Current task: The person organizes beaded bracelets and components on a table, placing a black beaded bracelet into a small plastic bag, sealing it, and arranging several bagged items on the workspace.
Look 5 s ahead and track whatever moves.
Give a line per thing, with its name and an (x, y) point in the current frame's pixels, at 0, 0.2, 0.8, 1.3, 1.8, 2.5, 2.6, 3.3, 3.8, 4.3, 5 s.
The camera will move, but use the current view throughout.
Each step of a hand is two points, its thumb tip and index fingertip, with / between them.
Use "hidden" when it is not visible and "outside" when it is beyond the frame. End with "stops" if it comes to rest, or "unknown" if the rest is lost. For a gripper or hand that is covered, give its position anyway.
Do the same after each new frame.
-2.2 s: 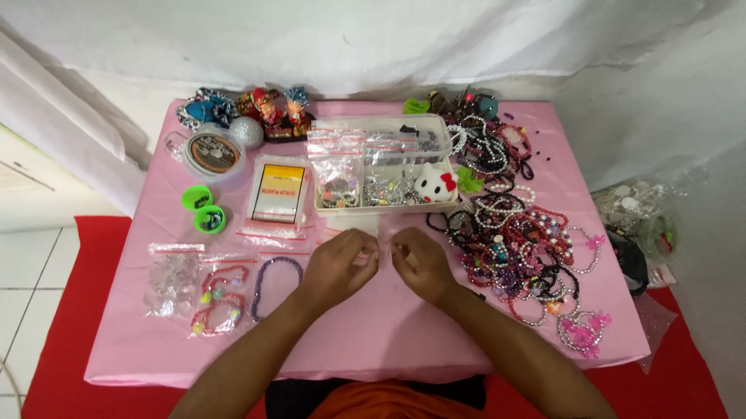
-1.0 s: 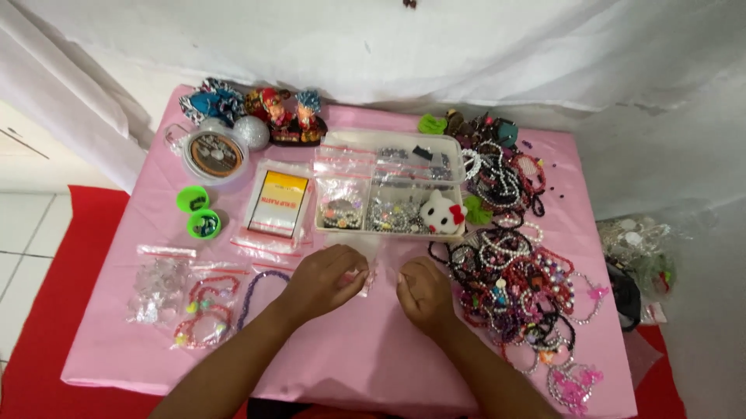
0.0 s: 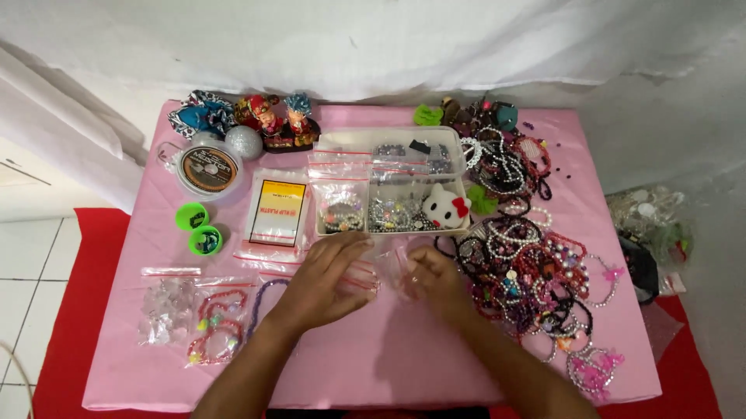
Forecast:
small clear zip bag with red seal: (394, 268) (403, 269) (398, 278) (392, 273) (386, 272) (381, 267) (381, 268) (382, 270) (375, 261) (375, 262) (379, 271)
left hand: (373, 293)/(370, 245) (379, 300)/(379, 249) (374, 289)/(375, 246) (371, 276)/(373, 248) (380, 311)/(377, 248) (358, 266)/(338, 228) (352, 260)/(335, 233) (360, 265)/(356, 264) (343, 252)/(344, 262) (342, 250)/(331, 266) (401, 331)/(399, 276)
right hand: (411, 268)/(411, 267) (412, 257)/(410, 260) (400, 262)/(396, 262) (408, 274)/(409, 271) (409, 271)/(410, 265) (419, 267)/(425, 262) (416, 275)/(410, 275) (401, 287)/(398, 259) (389, 299)/(397, 252) (394, 289)/(398, 249) (396, 291)/(388, 290)

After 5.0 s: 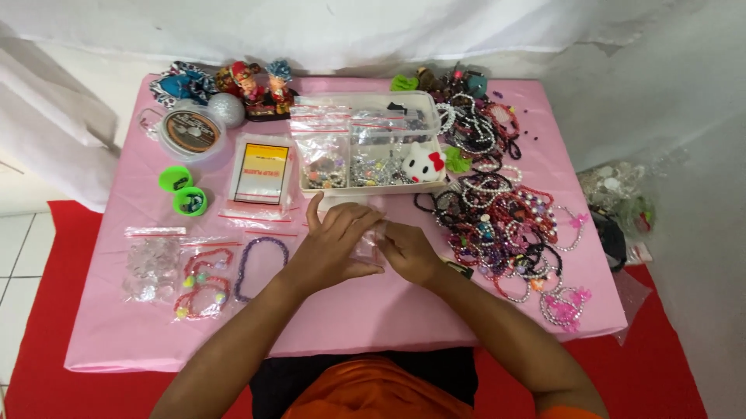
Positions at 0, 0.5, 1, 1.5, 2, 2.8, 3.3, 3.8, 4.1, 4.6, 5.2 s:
small clear zip bag with red seal: (362, 221) (342, 206) stops
tangled bunch of colorful beaded bracelets: (516, 218) (516, 218) (516, 218) (507, 222) (545, 203) (529, 189) (531, 186) (506, 214) (510, 210) (502, 208) (505, 216)
left hand: (385, 270)/(381, 214) (357, 232)/(347, 188) (356, 229)/(351, 203) (382, 257)/(385, 246) (420, 268)/(427, 253) (469, 216)/(475, 212) (460, 202)/(460, 189) stops
right hand: (379, 238)/(372, 238) (404, 211)/(394, 205) (465, 188)/(452, 186) (490, 244)/(494, 212) (556, 200)/(561, 174) (542, 191)/(541, 165) (552, 176)/(549, 155) (528, 217)/(521, 193) (461, 256)/(469, 244) (535, 206)/(528, 189) (511, 202)/(514, 193)

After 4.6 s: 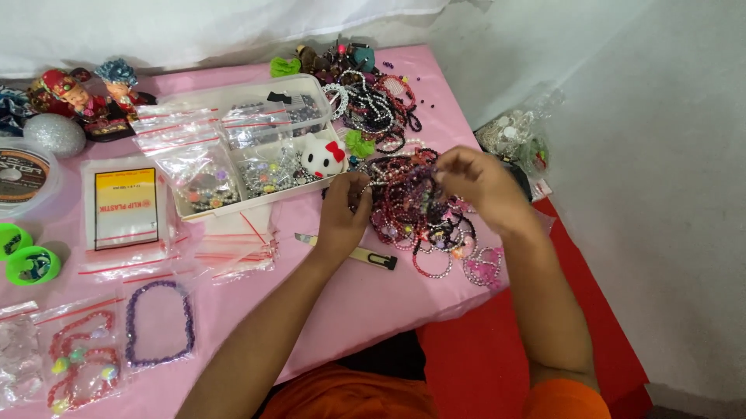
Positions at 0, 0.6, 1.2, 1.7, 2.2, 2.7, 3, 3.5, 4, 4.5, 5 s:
tangled bunch of colorful beaded bracelets: (410, 193) (415, 200) (415, 200) (421, 192) (416, 196) (420, 200) (419, 200) (423, 197) (425, 199) (407, 188) (407, 188)
black beaded bracelet: hidden hidden (425, 201) (469, 151) (432, 171) (449, 173) (433, 188) (425, 179) (439, 173) (356, 197) (291, 213)
left hand: (367, 190)/(366, 179) (367, 190)/(365, 179) (368, 192)/(367, 181) (372, 196)/(373, 186) (417, 228)/(394, 185) (393, 210)/(398, 201) (417, 227)/(413, 202) (380, 203)/(387, 191) (383, 211)/(399, 184) (286, 210)/(319, 203) (218, 214)/(233, 207)
right hand: (441, 184)/(431, 168) (419, 184)/(420, 173) (433, 217)/(434, 208) (493, 120)/(496, 128) (449, 139)/(443, 138) (464, 142)/(460, 140) (442, 163)/(437, 162) (440, 162)/(437, 157) (475, 156)/(468, 158) (388, 150)/(380, 155) (347, 176)/(340, 177)

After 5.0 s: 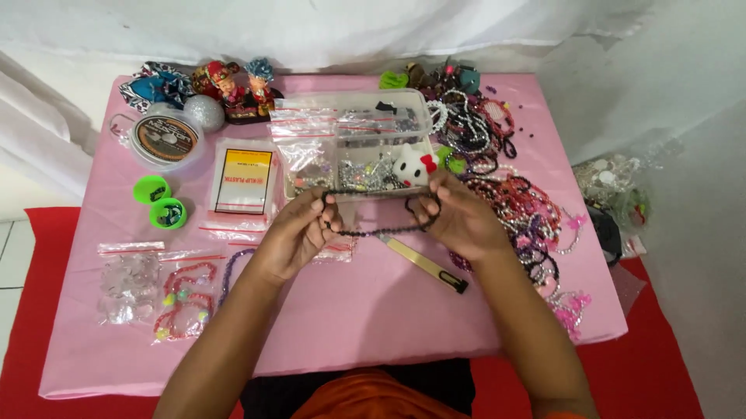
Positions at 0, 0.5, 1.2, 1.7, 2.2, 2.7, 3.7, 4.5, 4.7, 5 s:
black beaded bracelet: (380, 213) (380, 215) (390, 227) (382, 227) (359, 243) (361, 239) (368, 219) (387, 234) (383, 250) (365, 232)
left hand: (318, 201)/(331, 197) (323, 209)/(336, 198) (366, 248)/(378, 233) (366, 248)/(373, 243) (361, 260)/(368, 248) (363, 255)/(357, 234) (376, 235)/(361, 222) (363, 238)/(354, 221) (365, 242)/(366, 221) (369, 234)/(378, 240)
right hand: (439, 189)/(433, 189) (435, 197)/(432, 191) (439, 196)/(436, 190) (414, 197)/(408, 195) (387, 257)/(385, 248) (383, 254)/(373, 245) (390, 229)/(377, 229) (390, 226)/(380, 234) (392, 231)/(378, 227) (390, 233)/(374, 226)

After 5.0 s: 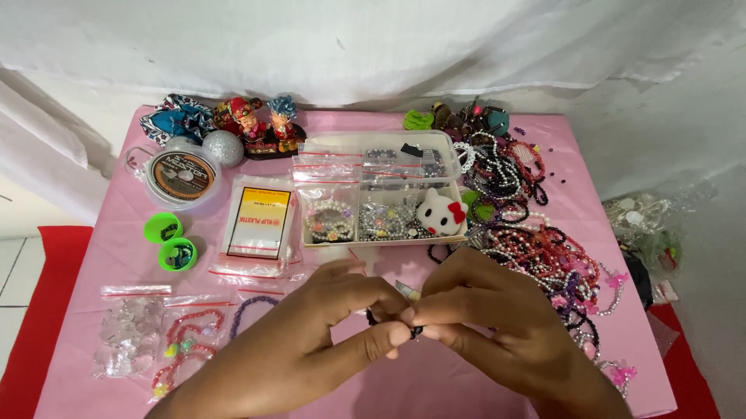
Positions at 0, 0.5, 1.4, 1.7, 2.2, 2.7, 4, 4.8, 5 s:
black beaded bracelet: (399, 325) (395, 311) (402, 337) (398, 322) (403, 311) (396, 302) (394, 310) (396, 307) (388, 312)
left hand: (407, 334)/(414, 332) (410, 351)/(405, 336) (398, 332)/(405, 319) (396, 334)/(403, 319) (405, 337)/(402, 312) (407, 318)/(391, 304) (394, 306)/(396, 303) (397, 312)/(391, 302) (394, 312)/(394, 294)
right hand: (429, 328)/(410, 317) (434, 324)/(438, 311) (422, 328)/(423, 315) (429, 319)/(424, 312) (420, 317)/(432, 309) (424, 324)/(409, 309) (428, 298)/(409, 293) (414, 306)/(415, 291) (414, 306)/(418, 293)

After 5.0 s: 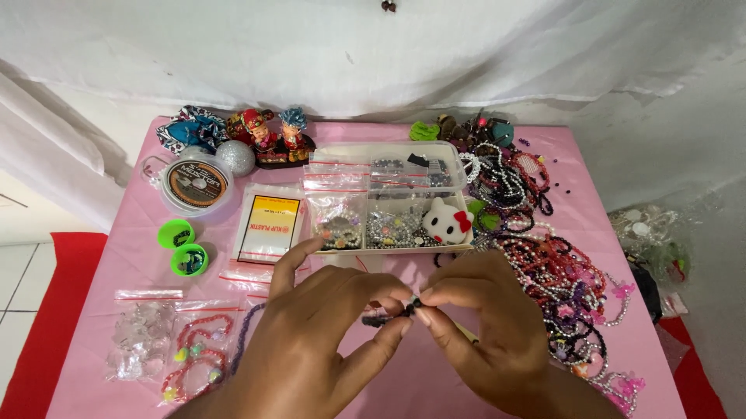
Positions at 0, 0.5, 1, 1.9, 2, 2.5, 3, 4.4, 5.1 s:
black beaded bracelet: (396, 314) (405, 337) (416, 322) (407, 315) (397, 313) (393, 312) (400, 324) (398, 340) (396, 330)
left hand: (403, 314)/(403, 296) (404, 322)/(420, 325) (408, 326)/(421, 331) (404, 325)/(412, 308) (399, 314)/(403, 301) (399, 315)/(407, 302) (396, 316)/(399, 304) (403, 315)/(411, 314) (399, 308)/(409, 311)
right hand: (422, 309)/(426, 297) (439, 329)/(427, 318) (444, 326)/(430, 323) (421, 314)/(417, 302) (421, 317)/(413, 296) (420, 307)/(421, 297) (420, 310)/(417, 301) (427, 321)/(422, 306) (434, 312)/(436, 311)

